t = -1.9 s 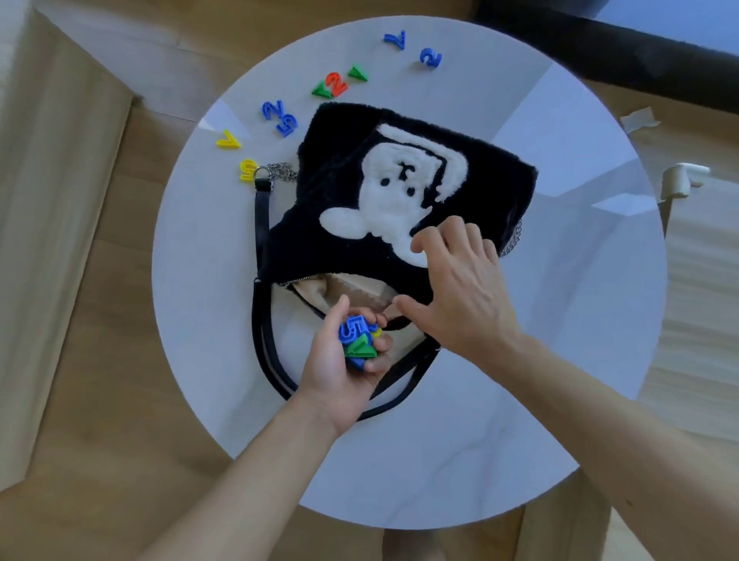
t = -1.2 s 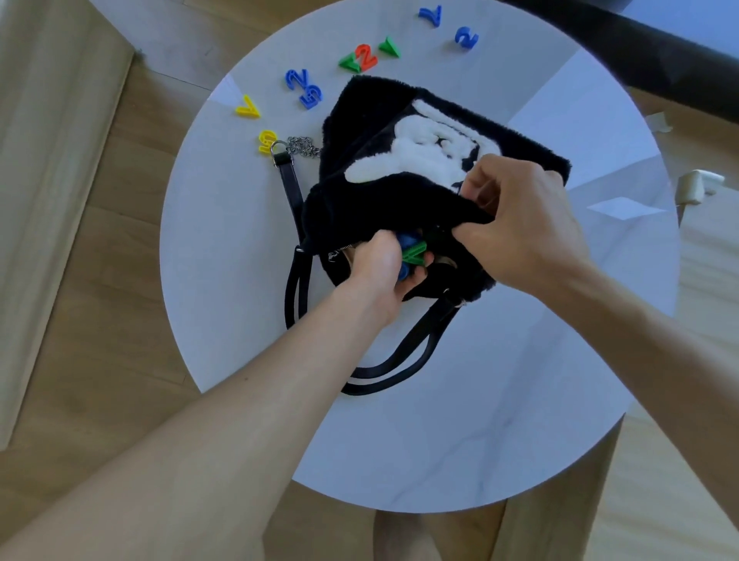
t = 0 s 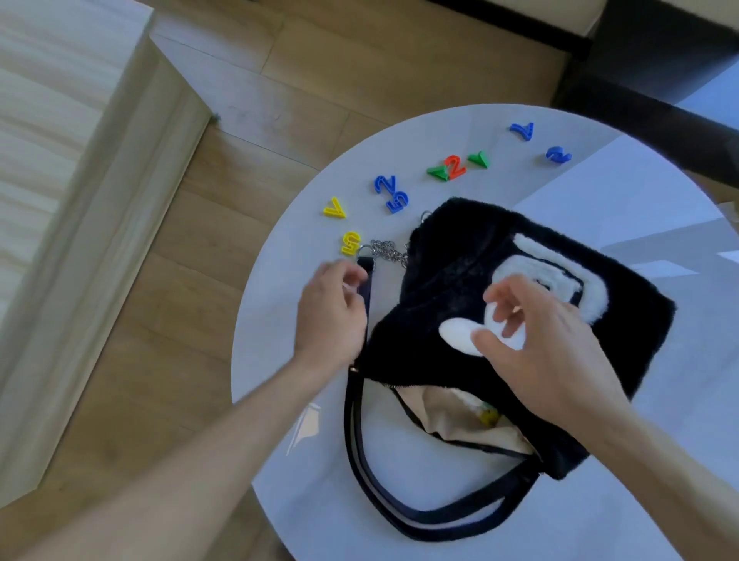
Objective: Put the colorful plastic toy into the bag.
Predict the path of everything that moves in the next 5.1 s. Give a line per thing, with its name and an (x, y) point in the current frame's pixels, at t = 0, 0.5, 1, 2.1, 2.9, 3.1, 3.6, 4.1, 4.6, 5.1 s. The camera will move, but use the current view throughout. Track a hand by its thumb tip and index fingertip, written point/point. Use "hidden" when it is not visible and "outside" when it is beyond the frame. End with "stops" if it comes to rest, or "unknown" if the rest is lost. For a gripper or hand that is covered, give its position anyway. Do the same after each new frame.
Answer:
yellow plastic number 7: (334, 209) (341, 207) (335, 212) (392, 205) (408, 193) hidden hidden hidden hidden hidden
yellow plastic number 5: (350, 243) (353, 233) hidden (378, 194) (382, 187) (390, 171) hidden hidden hidden hidden
pair of blue plastic numbers 2 and 5: (391, 193) (383, 187) (390, 186) (373, 201) (391, 187) (403, 179) (423, 193) (414, 201) (412, 199) (464, 235)
cluster of red and green plastic numbers: (455, 167) (455, 167) (455, 167) (451, 170) (440, 123) (421, 156) (433, 175) (425, 186) (423, 183) (464, 227)
blue plastic number 7: (522, 131) (522, 131) (522, 131) (522, 131) (522, 131) (522, 131) (522, 131) (522, 131) (529, 131) (476, 175)
blue plastic number 2: (558, 155) (558, 155) (558, 155) (558, 155) (558, 155) (558, 155) (558, 155) (544, 132) (540, 136) (487, 187)
left hand: (343, 296)/(364, 279) (354, 235)/(350, 212) (339, 237)/(349, 229) (378, 174)/(382, 189) (398, 165)/(416, 169) (419, 158)/(432, 147) (444, 143)/(452, 155) (431, 154)/(444, 165) (428, 149)/(444, 160) (485, 182)/(509, 185)
right hand: (472, 329)/(485, 305) (387, 200)/(383, 164) (390, 193)/(381, 175) (425, 181)/(462, 143) (421, 137)/(427, 126) (415, 165)/(402, 153) (476, 120)/(484, 89) (539, 134)/(554, 106) (522, 137)/(531, 128) (467, 199)/(471, 182)

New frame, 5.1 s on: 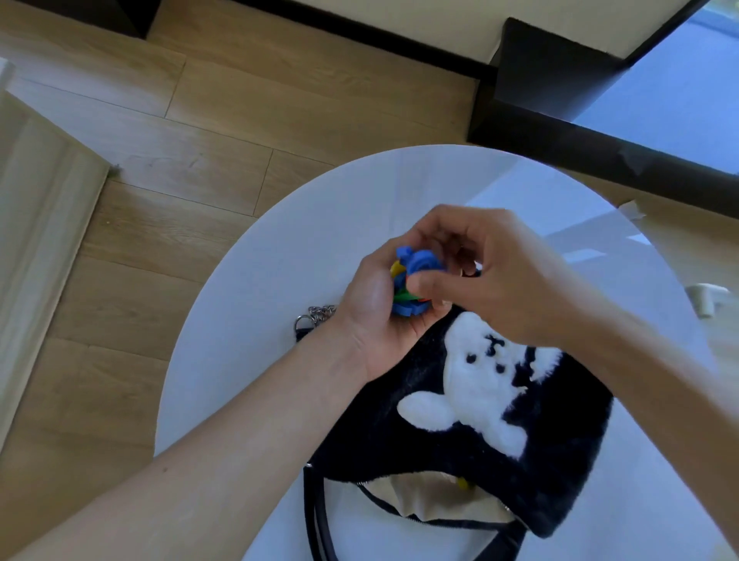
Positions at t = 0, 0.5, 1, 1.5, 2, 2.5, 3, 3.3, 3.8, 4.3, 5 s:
black furry handbag with white bear: (473, 399) (473, 399) (473, 399) (507, 423) (518, 422) (511, 419) (486, 397) (482, 387) (481, 403) (481, 397) (488, 411)
pair of blue plastic numbers 2 and 5: (408, 308) (464, 445) outside (452, 499) hidden hidden hidden hidden hidden hidden hidden
cluster of red and green plastic numbers: (406, 294) (481, 378) (405, 503) (450, 448) (451, 455) (453, 462) (464, 484) (464, 484) (464, 484) hidden hidden
blue plastic number 7: (410, 257) (491, 455) outside (463, 511) outside (517, 534) hidden hidden hidden hidden hidden
blue plastic number 2: (424, 264) (479, 424) (404, 555) (456, 484) (527, 518) (508, 502) hidden hidden hidden hidden hidden
left hand: (421, 248)/(447, 253) (479, 351)/(525, 382) (403, 491)/(439, 513) (445, 451)/(471, 457) (493, 461)/(555, 485) (483, 549)/(494, 494) (332, 507)/(325, 482) (343, 480)/(339, 469) (338, 491)/(309, 478) (332, 472)/(312, 451) (378, 507)/(372, 463)
right hand: (404, 281)/(406, 259) (478, 446)/(469, 410) (474, 513)/(479, 441) (537, 475)/(529, 445) (566, 482)/(558, 461) (562, 501)/(550, 479) outside (346, 524)/(354, 469) (350, 504)/(355, 535) (444, 513)/(446, 549) outside

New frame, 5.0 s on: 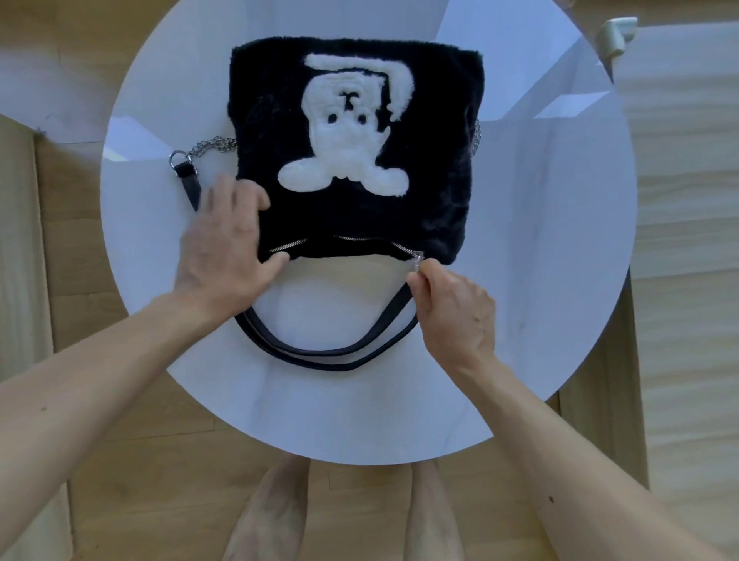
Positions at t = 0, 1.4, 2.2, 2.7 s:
left hand: (285, 254)/(259, 211) (401, 237)/(403, 225) (341, 161)/(322, 87) (336, 170)/(298, 92)
right hand: (420, 268)/(436, 294) (448, 243)/(449, 229) (397, 126)/(431, 63) (386, 122)/(425, 71)

